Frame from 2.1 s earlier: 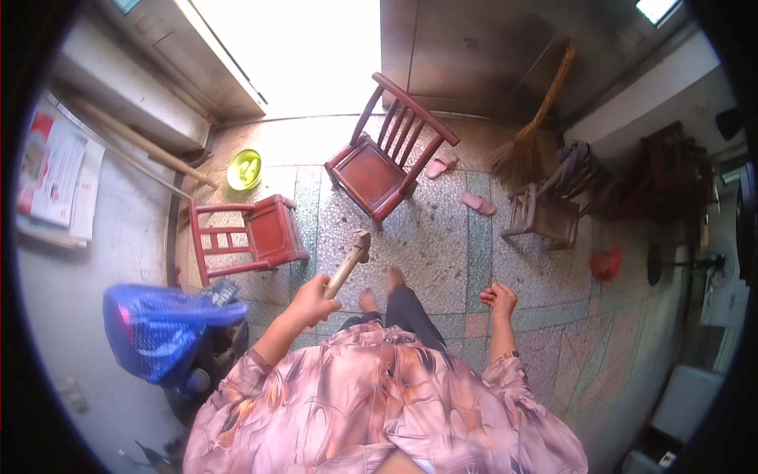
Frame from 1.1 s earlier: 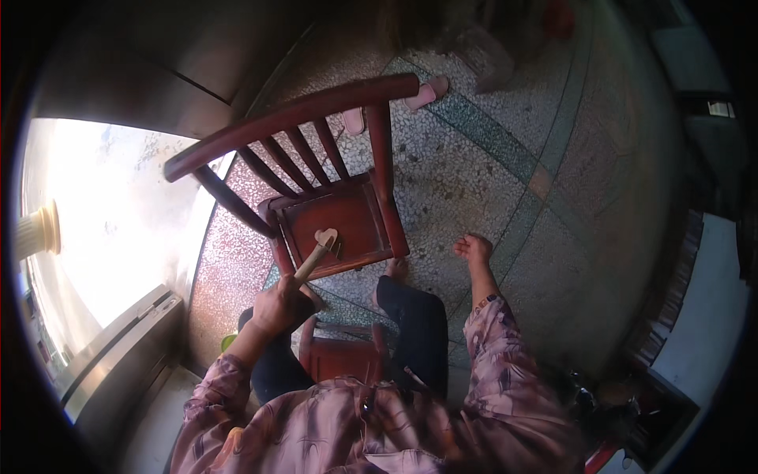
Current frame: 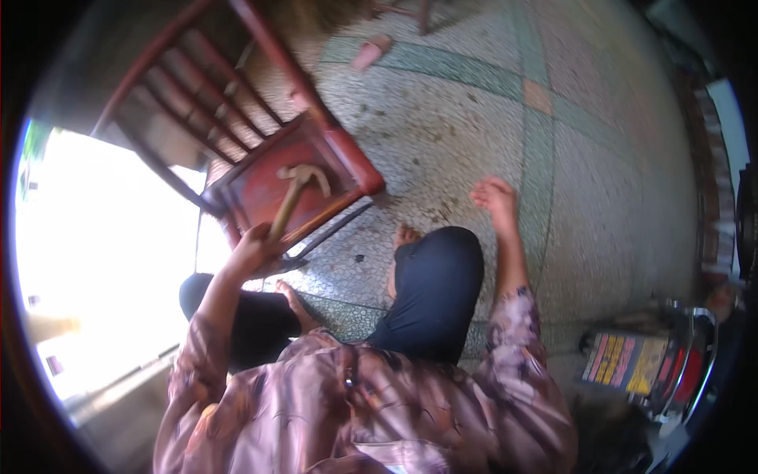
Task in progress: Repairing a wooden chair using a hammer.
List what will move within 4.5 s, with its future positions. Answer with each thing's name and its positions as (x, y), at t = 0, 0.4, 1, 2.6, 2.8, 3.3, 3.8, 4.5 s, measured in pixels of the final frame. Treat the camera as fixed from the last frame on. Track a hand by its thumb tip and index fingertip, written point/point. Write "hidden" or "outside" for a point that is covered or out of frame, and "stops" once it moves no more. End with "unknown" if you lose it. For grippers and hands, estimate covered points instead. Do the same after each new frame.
claw hammer with wooden handle: (290, 201) (321, 192) (381, 132) (224, 195) (258, 199) (174, 213) (202, 243) (234, 164)
red wooden chair with blue cloth tie: (261, 148) (261, 148) (287, 144) (239, 170) (245, 171) (243, 169) (244, 171) (246, 162)
left hand: (287, 242)/(283, 242) (350, 248)/(357, 232) (261, 232)/(273, 233) (184, 221)/(172, 205) (187, 219)/(173, 204) (184, 216)/(165, 202) (187, 223)/(168, 204) (192, 227)/(174, 206)
right hand: (487, 183)/(482, 180) (320, 183)/(313, 205) (369, 152)/(375, 140) (236, 242)/(244, 229) (262, 224)/(275, 208) (194, 270)/(201, 253) (215, 272)/(231, 264) (231, 209)/(246, 203)

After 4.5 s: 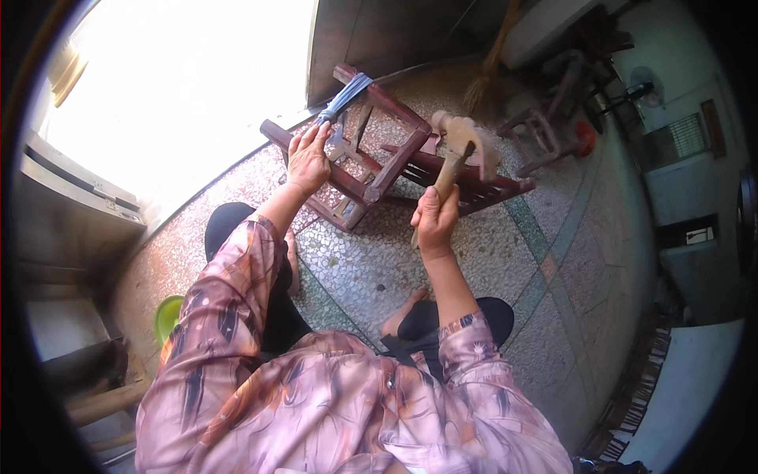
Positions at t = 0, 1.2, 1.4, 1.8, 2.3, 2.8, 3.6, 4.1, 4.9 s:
claw hammer with wooden handle: (449, 173) (449, 133) (482, 172) (534, 202) (571, 234) (567, 248) (567, 223) (498, 293) (451, 267)
red wooden chair with blue cloth tie: (388, 156) (385, 151) (382, 154) (394, 159) (419, 178) (428, 154) (372, 145) (380, 141) (380, 141)
left hand: (318, 153)/(324, 124) (318, 156)/(323, 128) (318, 151)/(324, 126) (427, 168)/(437, 144) (442, 174)/(443, 158) (406, 101)/(402, 94) (314, 126)/(303, 115) (330, 271)/(345, 253) (278, 302)/(278, 297)
right hand: (416, 192)/(418, 197) (442, 143)/(441, 155) (475, 178)/(469, 184) (519, 200)/(516, 208) (561, 223)/(557, 228) (563, 236)/(559, 241) (551, 218)/(553, 223) (486, 287)/(483, 289) (445, 277)/(449, 277)

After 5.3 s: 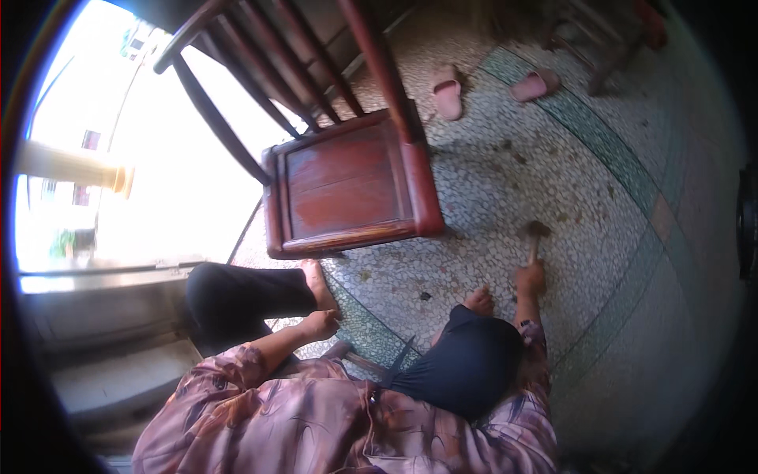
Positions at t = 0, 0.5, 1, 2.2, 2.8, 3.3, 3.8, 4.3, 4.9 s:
claw hammer with wooden handle: (534, 249) (598, 258) (342, 344) (334, 325) (345, 313) (336, 312) (368, 296) (362, 297) (356, 301)
small metal nail: hidden hidden hidden (321, 343) (328, 335) (301, 283) (282, 238) stops
left hand: (336, 325)/(339, 320) (364, 305)/(374, 293) (317, 374)/(326, 355) (319, 354)/(320, 348) (322, 349)/(322, 341) (296, 305)/(296, 300) (280, 238)/(278, 231) stops
right hand: (524, 268)/(533, 264) (567, 274)/(576, 267) (324, 354)/(326, 353) (326, 348)/(329, 343) (336, 335)/(342, 333) (321, 334)/(330, 328) (354, 319)/(366, 307) (351, 321)/(363, 310) (346, 322)/(358, 310)

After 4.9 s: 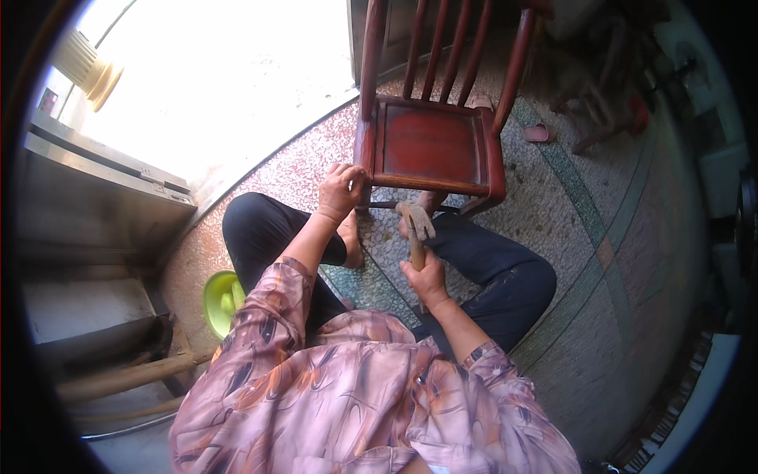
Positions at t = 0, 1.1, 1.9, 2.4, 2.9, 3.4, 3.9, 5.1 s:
claw hammer with wooden handle: (416, 244) (384, 188) (395, 186) (395, 178) (403, 193) (412, 178) (408, 188) (392, 192)
small metal nail: (362, 177) (367, 170) (370, 165) (372, 164) hidden hidden hidden hidden
left hand: (361, 175)/(361, 170) (368, 178)/(368, 170) (370, 174)/(370, 168) (372, 174)/(371, 167) (379, 182)/(351, 159) (379, 191)/(355, 163) stops
right hand: (401, 262)/(413, 254) (384, 207)/(395, 200) (384, 209)/(396, 196) (388, 196)/(397, 188) (392, 208)/(400, 206) (399, 196)/(401, 198) (396, 201)/(401, 203) (388, 214)/(397, 206)

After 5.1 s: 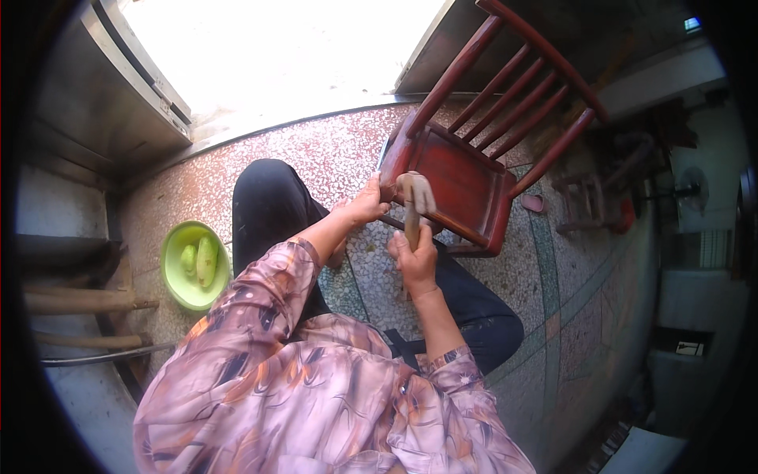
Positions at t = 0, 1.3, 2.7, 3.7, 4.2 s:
claw hammer with wooden handle: (413, 214) (410, 216) (470, 233) (439, 219) (401, 218)
right hand: (402, 234)/(412, 229) (398, 232)/(407, 231) (428, 236)/(431, 234) (409, 230)/(420, 225) (395, 235)/(408, 230)

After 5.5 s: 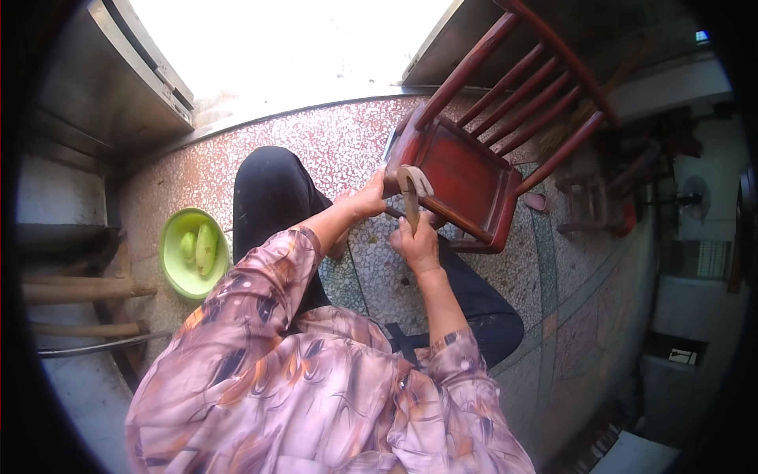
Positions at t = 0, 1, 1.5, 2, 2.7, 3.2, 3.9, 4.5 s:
claw hammer with wooden handle: (411, 203) (444, 217) (446, 218) (428, 211) (443, 204) (430, 215) (426, 282) (426, 286)
red wooden chair with blue cloth tie: (471, 142) (468, 140) (474, 141) (470, 139) (467, 139) (470, 140) (455, 138) (455, 138)
left hand: (385, 203)/(383, 165) (378, 200)/(381, 162) (378, 202)/(380, 168) (377, 201)/(380, 165) (378, 202)/(383, 167) (377, 200)/(381, 166) (350, 215)/(345, 191) (357, 233)/(361, 214)
right hand: (407, 219)/(420, 213) (419, 229)/(430, 222) (416, 226)/(427, 216) (404, 224)/(414, 220) (429, 222)/(438, 218) (409, 229)/(413, 222) (414, 290)/(417, 293) (413, 286)/(414, 290)

